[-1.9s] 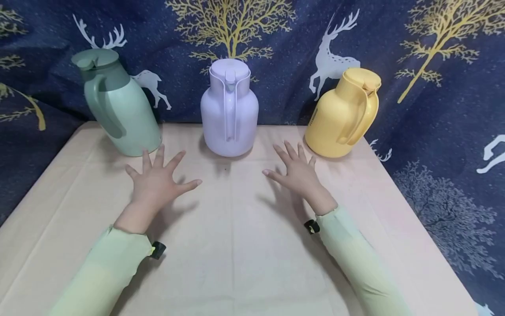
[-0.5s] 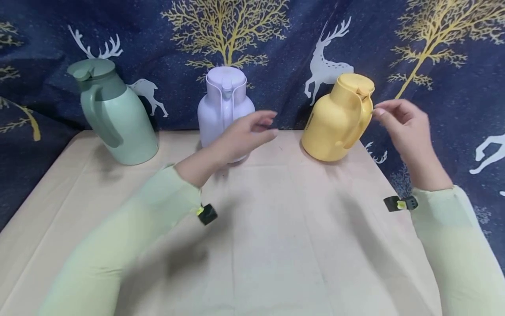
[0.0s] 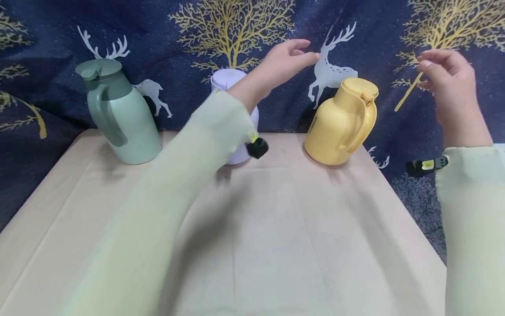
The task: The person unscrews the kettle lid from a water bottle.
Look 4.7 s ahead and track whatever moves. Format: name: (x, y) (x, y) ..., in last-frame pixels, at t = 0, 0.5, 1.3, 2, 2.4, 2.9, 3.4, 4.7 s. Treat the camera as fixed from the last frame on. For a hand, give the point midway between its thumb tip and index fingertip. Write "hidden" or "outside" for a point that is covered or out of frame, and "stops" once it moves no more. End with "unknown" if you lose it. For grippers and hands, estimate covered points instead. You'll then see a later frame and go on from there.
yellow kettle lid: (361, 88) (361, 88) (361, 88) (361, 88) (361, 88) (362, 90) (362, 93) (351, 97)
left hand: (313, 49) (316, 66) (336, 119) (332, 125) (331, 127) (327, 126) (326, 126) (315, 130)
right hand: (421, 57) (420, 66) (364, 104) (372, 106) (372, 106) (372, 106) (376, 111) (367, 119)

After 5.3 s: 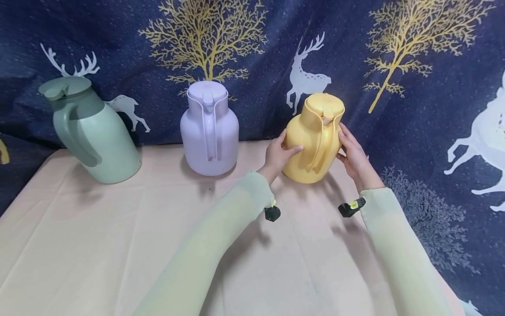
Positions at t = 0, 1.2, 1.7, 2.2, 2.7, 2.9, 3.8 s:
yellow kettle: (312, 144) (303, 154) (299, 157) (292, 164) (279, 173) (272, 177) (251, 186)
yellow kettle lid: (324, 105) (317, 113) (313, 117) (303, 123) (289, 131) (282, 134) (256, 142)
left hand: (293, 136) (282, 145) (278, 148) (267, 156) (253, 167) (246, 170) (220, 184)
right hand: (341, 125) (333, 137) (327, 144) (317, 157) (306, 166) (301, 170) (278, 179)

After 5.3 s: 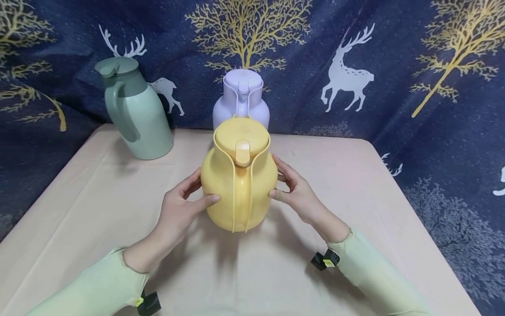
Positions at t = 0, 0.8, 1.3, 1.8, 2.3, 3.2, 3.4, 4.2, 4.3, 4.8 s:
left hand: (208, 182) (204, 178) (226, 187) (245, 207) (243, 209) stops
right hand: (270, 172) (268, 172) (268, 173) (269, 174) (273, 154) (240, 139) stops

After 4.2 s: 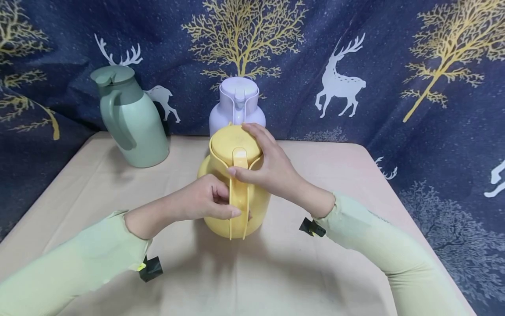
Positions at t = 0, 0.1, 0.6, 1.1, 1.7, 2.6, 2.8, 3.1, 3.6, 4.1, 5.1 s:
right hand: (236, 146) (235, 146) (236, 146) (236, 143) (242, 144) (250, 142) (252, 141) (251, 141) (248, 142) (245, 140) (242, 143)

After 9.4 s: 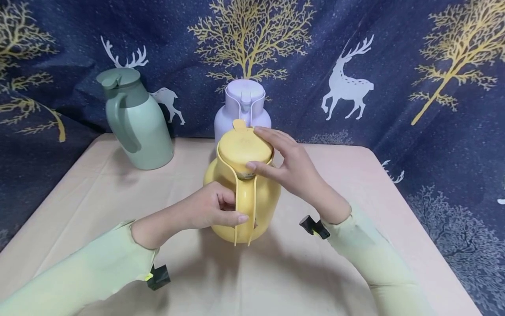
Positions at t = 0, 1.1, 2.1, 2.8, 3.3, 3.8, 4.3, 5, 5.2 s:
right hand: (252, 148) (251, 138) (249, 142) (258, 148) (255, 145) (253, 141) (255, 131) (251, 144) (250, 143)

